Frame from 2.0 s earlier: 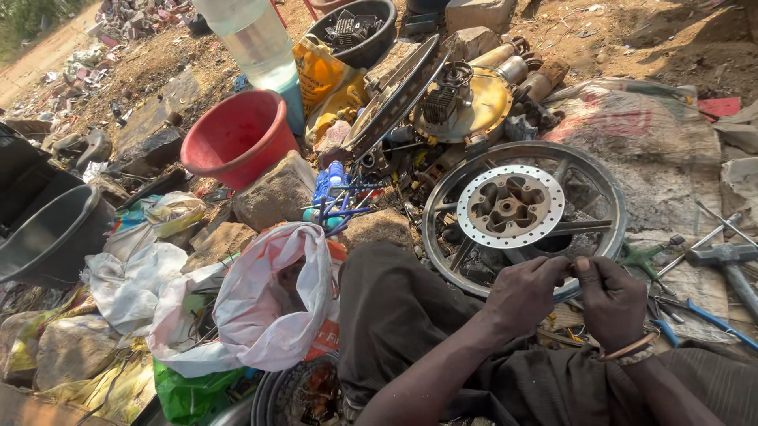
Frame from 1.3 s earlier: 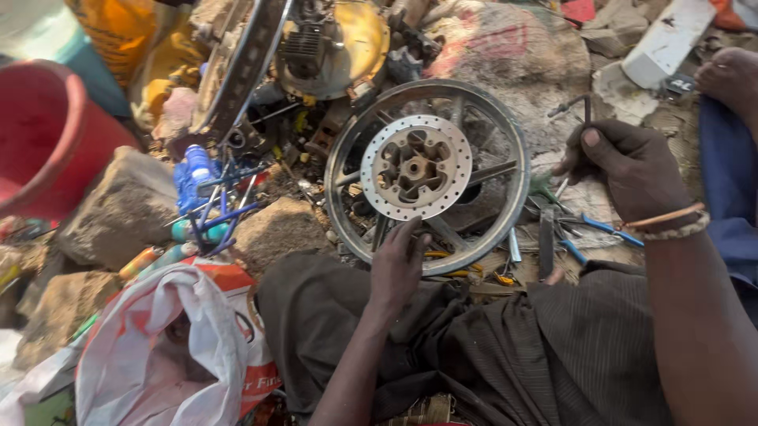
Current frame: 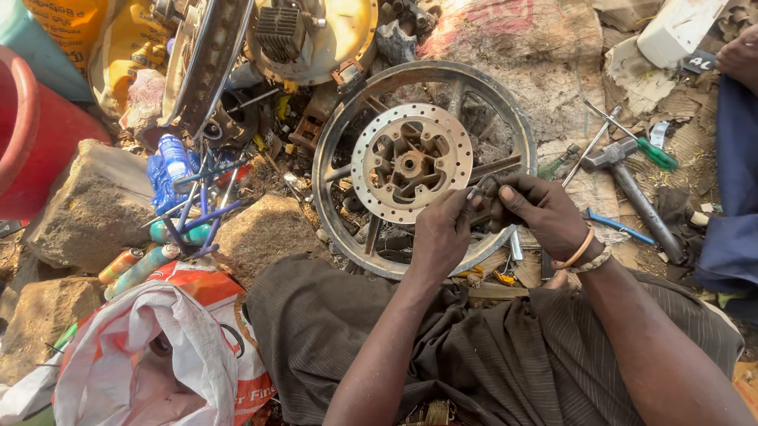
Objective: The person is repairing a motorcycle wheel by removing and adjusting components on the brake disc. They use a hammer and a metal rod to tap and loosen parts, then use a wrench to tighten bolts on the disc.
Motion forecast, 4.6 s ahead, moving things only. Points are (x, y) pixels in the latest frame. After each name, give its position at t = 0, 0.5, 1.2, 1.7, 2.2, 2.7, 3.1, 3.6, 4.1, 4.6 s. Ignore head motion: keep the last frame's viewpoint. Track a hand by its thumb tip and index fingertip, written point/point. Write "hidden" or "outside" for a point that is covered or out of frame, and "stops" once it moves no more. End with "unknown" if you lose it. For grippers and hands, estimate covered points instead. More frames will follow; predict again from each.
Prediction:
dark L-shaped hex key: (483, 193) (472, 205) (388, 206) (390, 209) (392, 212) (395, 215) (387, 202) (377, 185) (367, 168) (351, 114)
left hand: (471, 201)/(471, 189) (458, 210)/(453, 204) (374, 228)/(373, 221) (441, 194)/(434, 186) (423, 167)/(415, 167) (409, 222)/(413, 225) (348, 283)/(355, 268) (128, 366)/(121, 365) (390, 164)/(390, 155) (367, 127)/(367, 119)
right hand: (500, 192)/(487, 189) (470, 207)/(456, 223) (557, 214)/(571, 214) (455, 204)/(457, 194) (456, 200)/(448, 214) (431, 224)/(424, 208) (353, 287)/(328, 272) (308, 351)/(298, 330) (407, 190)/(404, 171) (388, 127)/(392, 118)

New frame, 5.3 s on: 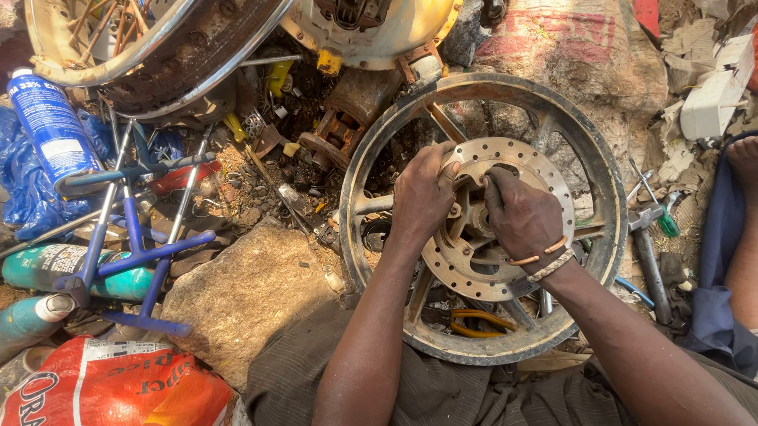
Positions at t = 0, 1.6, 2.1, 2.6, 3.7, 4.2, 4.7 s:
motorcycle alloy wheel with brake disc: (482, 218) (482, 218) (482, 218) (474, 232) (488, 228) stops
dark L-shaped hex key: (471, 178) (525, 196) (533, 218) (533, 218) (533, 206) (525, 196) (525, 195)
left hand: (456, 163)/(451, 146) (480, 198)/(492, 171) (429, 181)/(429, 159) (388, 186)/(387, 167) (472, 199)/(478, 173) (466, 191)/(473, 177) (467, 192)/(473, 176)
right hand: (486, 181)/(490, 174) (755, 311)/outside outside unknown

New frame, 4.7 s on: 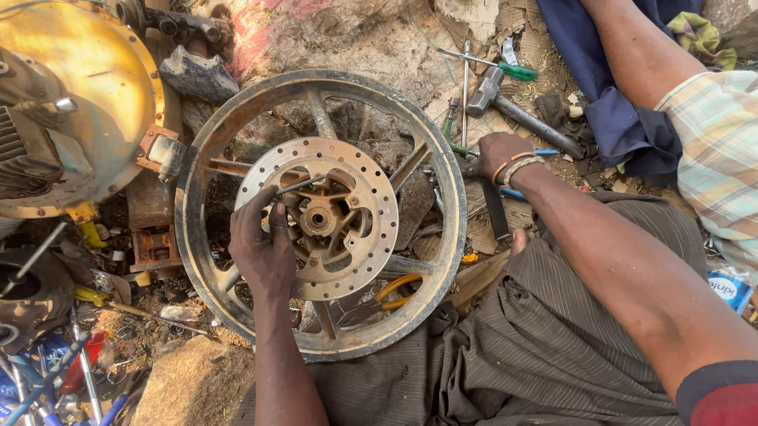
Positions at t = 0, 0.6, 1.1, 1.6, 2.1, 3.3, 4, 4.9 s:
dark L-shaped hex key: (298, 185) (298, 183) (293, 181) (316, 173) (317, 178) (307, 185) (298, 185) (284, 199)
silver tubular box spanner: hidden (483, 176) (302, 186) (299, 198) (304, 198) (399, 157) (364, 157) (320, 175)
left hand: (280, 205)/(273, 190) (287, 198)/(276, 190) (299, 190)/(289, 184) (300, 188)/(290, 183) (297, 190)/(286, 182) (294, 197)/(277, 189) (296, 193)/(288, 189) (417, 226)/(376, 209)
right hand: (477, 169)/(489, 154) (483, 177)/(494, 171) (331, 211)/(334, 183) (327, 200)/(326, 176) (333, 204)/(332, 171) (388, 171)/(395, 152) (365, 160)/(400, 125) (306, 145)/(346, 149)

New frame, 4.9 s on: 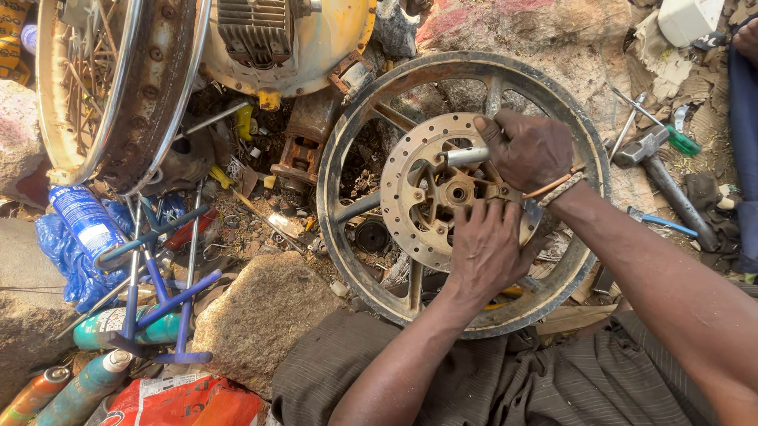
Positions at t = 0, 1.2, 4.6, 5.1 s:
left hand: (542, 240)/(506, 209) (518, 240)/(519, 188) unknown
right hand: (476, 123)/(505, 143) (462, 104)/(494, 120) outside outside

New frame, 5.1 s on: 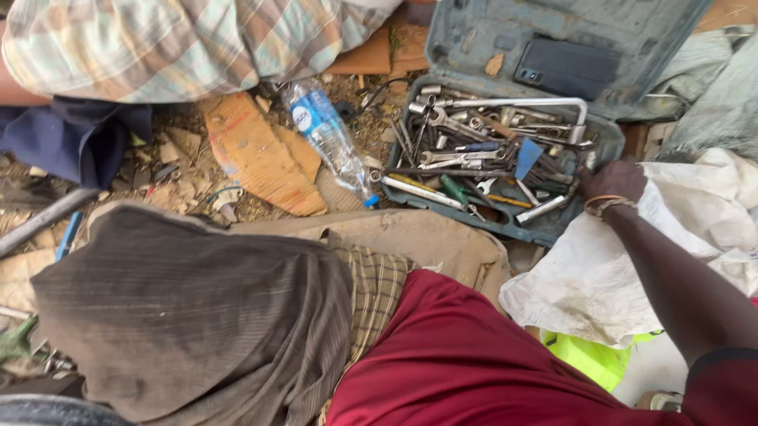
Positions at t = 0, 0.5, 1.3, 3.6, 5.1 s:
silver tubular box spanner: hidden (402, 149) outside hidden hidden
right hand: (571, 158)/(609, 161) (417, 135)/(392, 139) outside (146, 258)/(122, 233) outside

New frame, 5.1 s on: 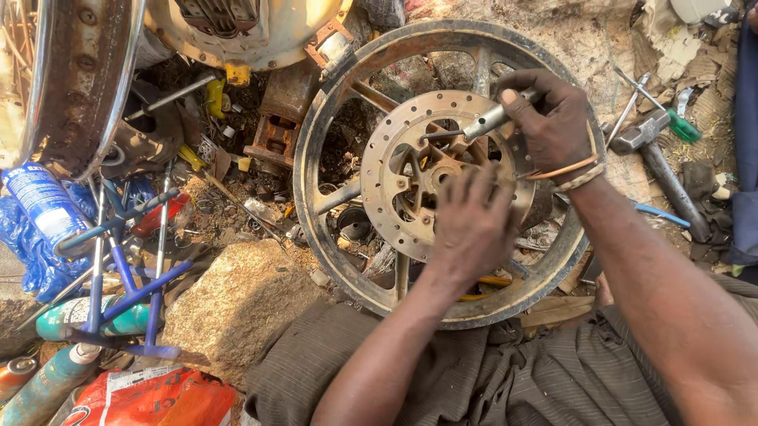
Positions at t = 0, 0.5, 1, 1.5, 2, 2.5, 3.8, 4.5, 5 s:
motorcycle alloy wheel with brake disc: (448, 175) (448, 175) (448, 175) (448, 175) (450, 181) (437, 180) (419, 183) stops
dark L-shaped hex key: (442, 135) (440, 137) (442, 136) (441, 132) (433, 138) (414, 134) (419, 121) (413, 117) (419, 129)
silver tubular box spanner: (497, 116) (483, 126) (482, 122) (476, 122) (498, 118) (518, 114) hidden hidden (442, 127)
left hand: (520, 207)/(505, 178) (500, 233)/(508, 172) (508, 233)/(515, 173) (508, 233)/(515, 169) (544, 115)/(508, 108) (492, 82)/(481, 117) (489, 78)/(490, 107) (483, 70)/(484, 95) (521, 81)/(499, 118)
right hand: (504, 97)/(504, 86) (523, 37)/(503, 68) (514, 21)/(486, 63) (523, 19)/(486, 63) (549, 74)/(564, 80) (519, 108)/(528, 113) (529, 164)/(549, 160) (531, 164)/(550, 162) (536, 160)/(547, 143)

